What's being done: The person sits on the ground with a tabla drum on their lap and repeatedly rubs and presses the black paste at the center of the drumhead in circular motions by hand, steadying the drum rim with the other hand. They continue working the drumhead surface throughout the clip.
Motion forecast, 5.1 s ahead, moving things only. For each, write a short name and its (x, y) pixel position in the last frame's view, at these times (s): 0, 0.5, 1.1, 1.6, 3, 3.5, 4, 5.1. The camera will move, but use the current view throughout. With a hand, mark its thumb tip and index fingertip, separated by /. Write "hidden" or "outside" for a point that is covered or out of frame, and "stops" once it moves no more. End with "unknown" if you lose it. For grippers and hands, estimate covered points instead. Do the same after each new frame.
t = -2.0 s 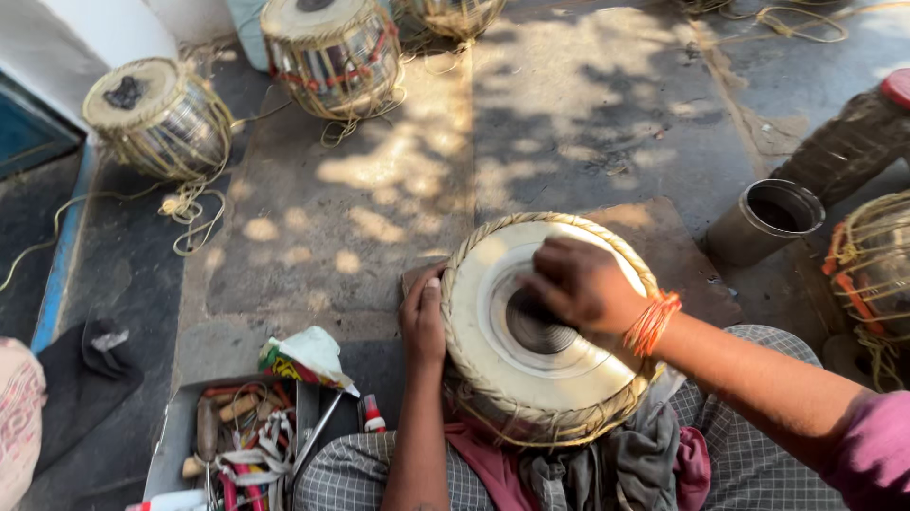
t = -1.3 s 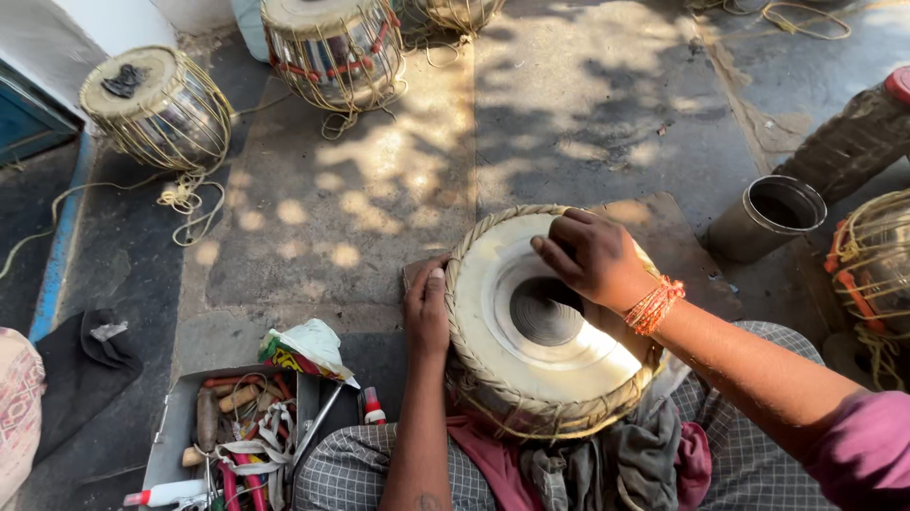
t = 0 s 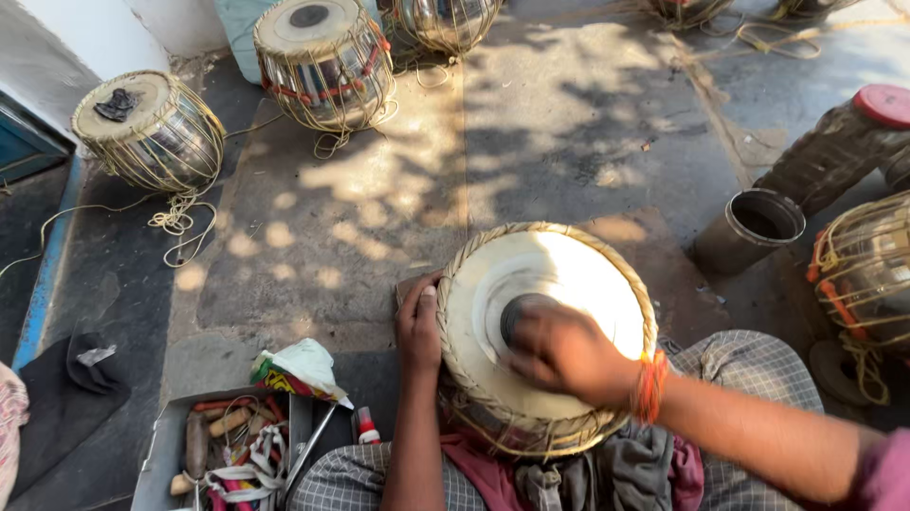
right hand: (521, 349)/(526, 335) (515, 333)/(539, 329) (507, 336)/(518, 314) (510, 357)/(532, 348) (513, 339)/(525, 328) (506, 356)/(533, 349) (529, 287)/(552, 290) (477, 309)/(501, 304)

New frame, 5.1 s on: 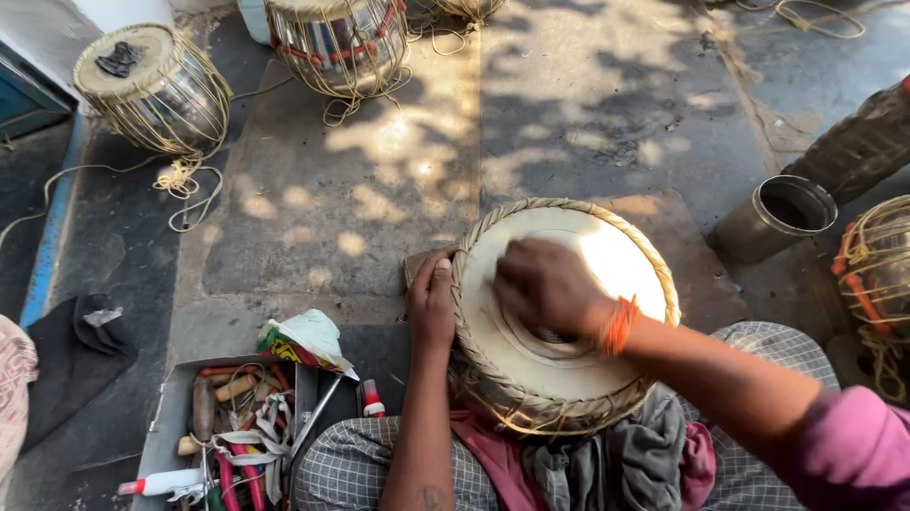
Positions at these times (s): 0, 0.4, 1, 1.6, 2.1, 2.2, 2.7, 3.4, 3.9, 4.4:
tabla drum with cream head and black center: (562, 311) (564, 314) (539, 314) (511, 324) (503, 329) (501, 329) (506, 324) (505, 324) (509, 323) (502, 323)
left hand: (442, 262)/(455, 251) (442, 264)/(458, 250) (515, 306)/(487, 276) (526, 248)/(498, 238) (562, 291)/(550, 275) (567, 290)/(560, 278) (520, 243)/(512, 245) (531, 237)/(511, 228) (583, 288)/(567, 277) (537, 254)/(521, 242)
right hand: (488, 288)/(514, 284) (473, 267)/(485, 257) (472, 267)/(460, 229) (562, 258)/(548, 238) (562, 267)/(546, 244) (562, 263)/(546, 241) (566, 253)/(549, 230) stops

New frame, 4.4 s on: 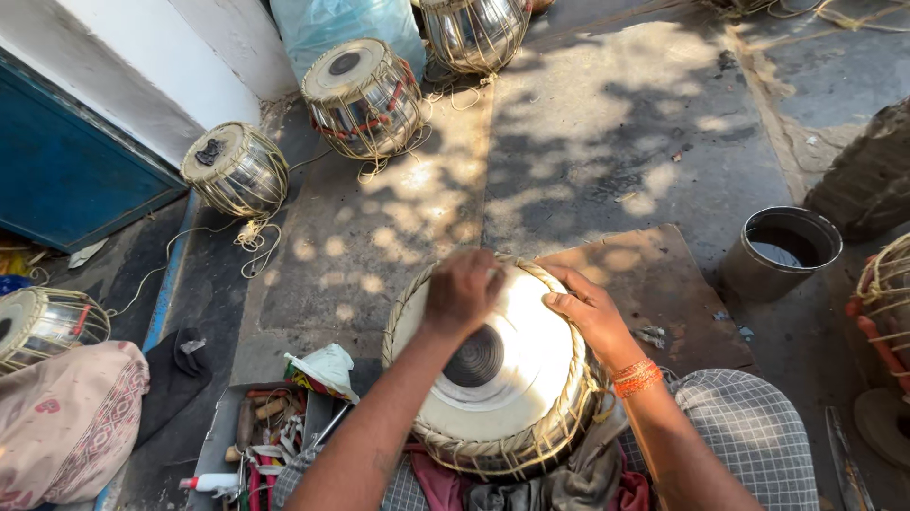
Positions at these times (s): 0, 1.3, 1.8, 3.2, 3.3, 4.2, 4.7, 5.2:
left hand: (524, 294)/(509, 281) (540, 316)/(532, 305) (519, 283)/(506, 280) (513, 285)/(497, 287) (517, 316)/(502, 308) (463, 305)/(455, 298) (486, 330)/(482, 324) (467, 312)/(463, 298)

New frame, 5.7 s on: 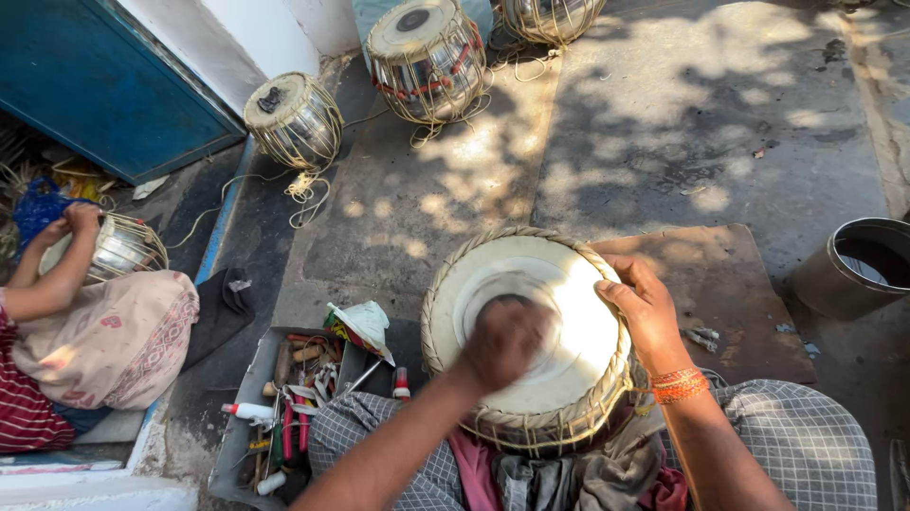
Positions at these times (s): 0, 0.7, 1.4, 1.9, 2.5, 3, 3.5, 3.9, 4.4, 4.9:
left hand: (531, 312)/(535, 298) (524, 303)/(523, 285) (533, 323)/(528, 313) (516, 294)/(513, 284) (523, 308)/(524, 299) (515, 280)/(507, 274) (536, 315)/(532, 301) (519, 283)/(519, 273) (533, 280)/(529, 274) (594, 293)/(592, 263)
right hand: (604, 285)/(599, 265) (602, 288)/(596, 267) (599, 288)/(595, 267) (599, 285)/(594, 265) (600, 287)/(594, 269) (589, 293)/(607, 252) (592, 276)/(582, 248) (588, 278)/(585, 246) (588, 280)/(584, 248) (591, 282)/(586, 253)

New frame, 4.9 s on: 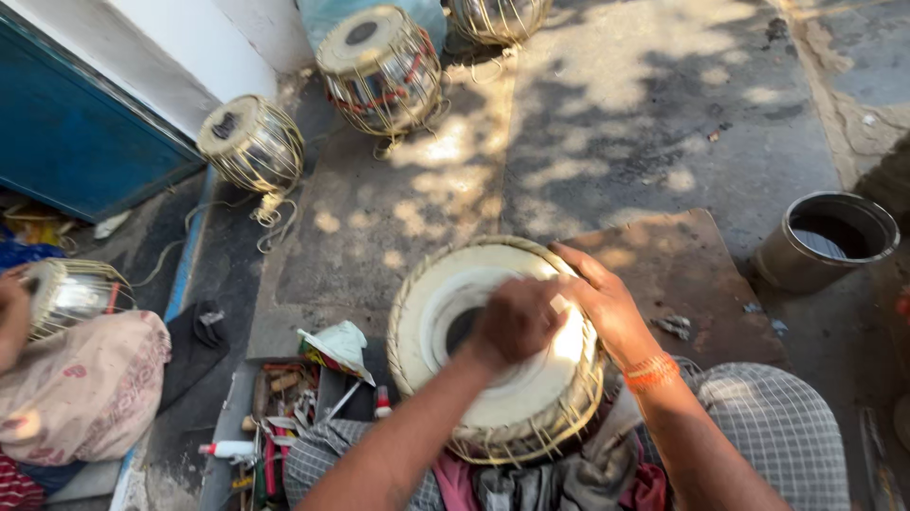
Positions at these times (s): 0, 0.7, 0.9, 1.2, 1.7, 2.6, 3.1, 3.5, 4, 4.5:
tabla drum with cream head and black center: (496, 345) (501, 346) (501, 346) (510, 340) (521, 343) stops
small dark polishing stone: hidden (543, 346) (547, 318) (483, 338) (530, 249) (478, 349) (525, 274) (527, 250) hidden hidden
left hand: (564, 292)/(560, 262) (553, 297)/(531, 239) (465, 271)/(430, 238) (465, 284)/(459, 256) (475, 278)/(474, 253) (473, 276)/(472, 254) (470, 276)/(471, 255) (465, 276)/(465, 255) stops
right hand: (562, 280)/(556, 251) (529, 345)/(531, 303) (524, 329)/(531, 298) (480, 336)/(494, 325) (502, 289)/(510, 280) (478, 346)/(497, 340) (503, 283)/(526, 284) (500, 260)/(529, 264) (483, 320)/(512, 311) (474, 356)/(503, 347)

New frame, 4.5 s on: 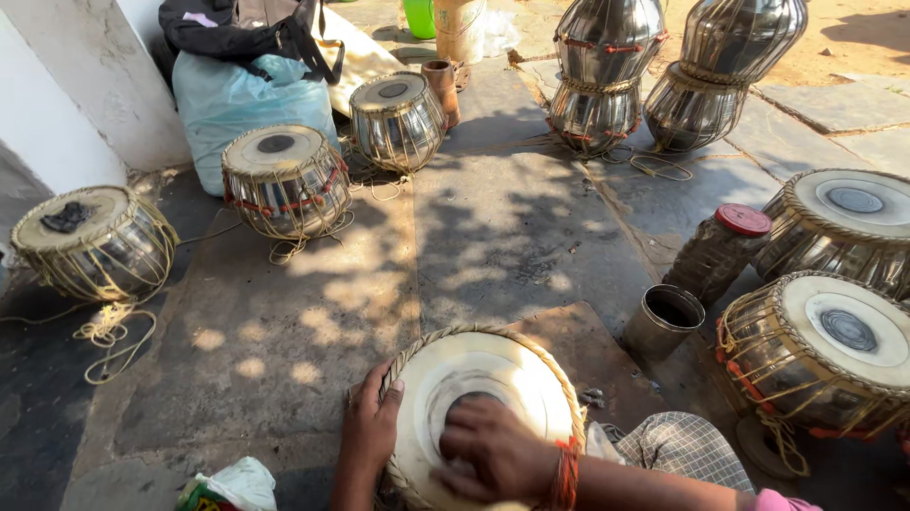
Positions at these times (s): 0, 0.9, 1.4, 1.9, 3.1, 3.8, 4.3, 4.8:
left hand: (397, 378)/(386, 360) (387, 381)/(381, 364) (387, 379)/(382, 364) (388, 378)/(382, 362) (381, 385)/(377, 366) stops
right hand: (438, 456)/(464, 440) (443, 382)/(467, 379) (432, 430)/(458, 416) (427, 463)/(454, 452) (425, 441)/(455, 432) (422, 451)/(453, 438) (431, 418)/(459, 411) (438, 399)/(462, 392)

